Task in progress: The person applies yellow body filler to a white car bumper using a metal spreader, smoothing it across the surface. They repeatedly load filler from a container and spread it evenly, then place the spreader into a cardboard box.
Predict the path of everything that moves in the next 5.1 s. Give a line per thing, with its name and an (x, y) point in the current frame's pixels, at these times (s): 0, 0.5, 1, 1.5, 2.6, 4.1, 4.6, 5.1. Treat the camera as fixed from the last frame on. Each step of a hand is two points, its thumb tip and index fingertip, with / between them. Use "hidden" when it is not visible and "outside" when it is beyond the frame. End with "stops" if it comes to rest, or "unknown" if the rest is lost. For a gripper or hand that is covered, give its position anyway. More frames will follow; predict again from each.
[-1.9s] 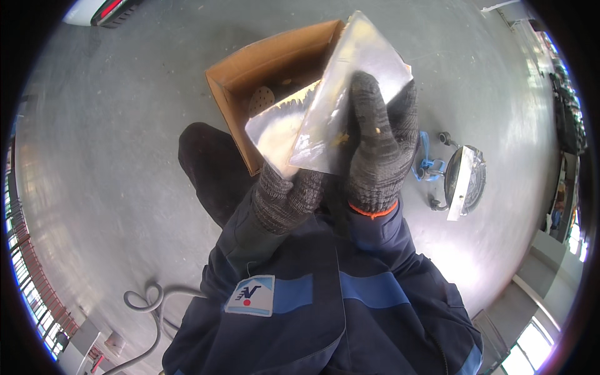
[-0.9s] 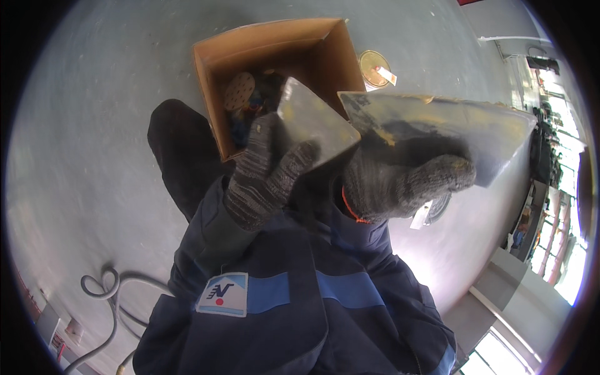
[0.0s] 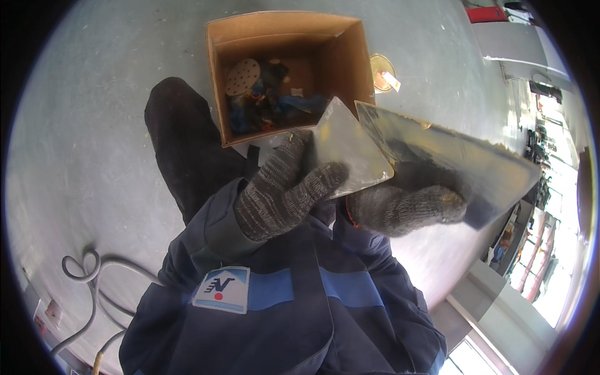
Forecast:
rectangular metal spreader: (445, 159) (429, 165) (414, 171) (407, 181) (378, 104) (369, 116) (373, 107) (296, 105)
putty knife with wooden handle: (345, 155) (346, 156) (350, 161) (357, 172) (347, 157) (357, 175) (277, 98) (251, 112)
left hand: (318, 184)/(336, 165) (324, 188)/(336, 158) (320, 191)/(339, 173) (326, 203)/(349, 186) (328, 205)/(350, 168) (319, 206)/(340, 173) (301, 139)/(300, 104) (257, 124)/(272, 109)
right hand: (417, 180)/(463, 180) (389, 179)/(435, 166) (362, 180)/(395, 151) (351, 183)/(359, 145) (378, 129)/(382, 100) (334, 163)/(337, 109) (372, 144)/(379, 118) (288, 153)/(306, 102)

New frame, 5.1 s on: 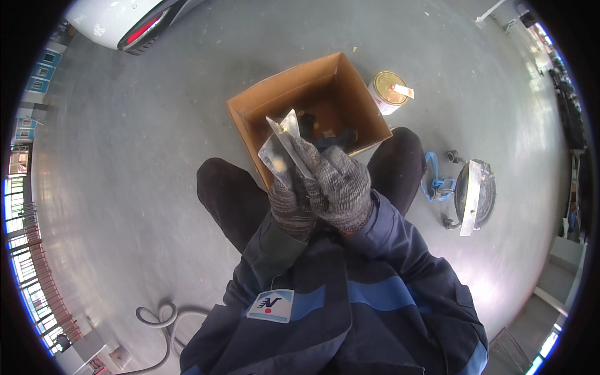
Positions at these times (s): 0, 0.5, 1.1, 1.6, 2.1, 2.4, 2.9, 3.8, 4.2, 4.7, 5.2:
rectangular metal spreader: (294, 145) (358, 152) (404, 172) (312, 156) (317, 138) (322, 132) (300, 132) (339, 127) (375, 134) (357, 174) (359, 197)
putty knife with wooden handle: (278, 161) (279, 152) (287, 162) (300, 166) (301, 187) (284, 153) (281, 172) (309, 182) (375, 211) (298, 132) (310, 168)
left hand: (286, 169)/(295, 154) (291, 164)/(303, 171) (258, 162)/(299, 161) (291, 182)/(295, 157) (304, 222)/(286, 156) (295, 188)/(278, 164) (296, 185)/(296, 165) (314, 223)/(297, 171) (364, 247)/(368, 199) (316, 172)/(280, 116) (319, 202)/(301, 148)
right hand: (304, 182)/(297, 141) (361, 137)/(358, 145) (410, 163)/(408, 162) (327, 181)/(319, 156) (341, 149)/(335, 138) (331, 164)/(324, 144) (314, 178)/(310, 136) (346, 131)/(341, 119) (374, 109)/(344, 109) (355, 151)/(331, 154) (338, 167)/(323, 153)

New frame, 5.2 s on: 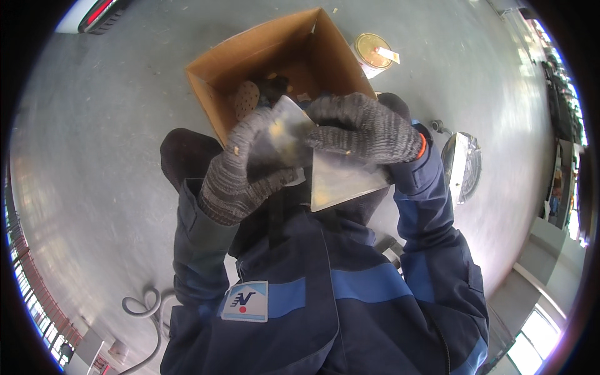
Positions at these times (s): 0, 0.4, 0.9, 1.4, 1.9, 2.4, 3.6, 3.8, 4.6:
rectangular metal spreader: (342, 173) (351, 100) (276, 121) (246, 119) (261, 133) (256, 106) (308, 114) (312, 117) (305, 133)
putty knife with wooden handle: (281, 139) (266, 131) (273, 193) (283, 176) (395, 101) (351, 93) (401, 93) (399, 110) (386, 128)
left hand: (294, 180)/(270, 115) (269, 154)/(256, 119) (272, 130)/(273, 122) (229, 121)/(245, 108) (256, 132)/(250, 101) (283, 142)/(268, 118) (319, 168)/(310, 130) (317, 174)/(306, 134) (311, 179)/(305, 142)
right hand: (316, 138)/(297, 120) (359, 77)/(350, 61) (325, 111)/(333, 73) (295, 157)/(288, 110) (424, 77)/(401, 55) (351, 128)/(373, 67) (383, 128)/(393, 70) (384, 136)/(396, 76) (377, 150)/(387, 85)

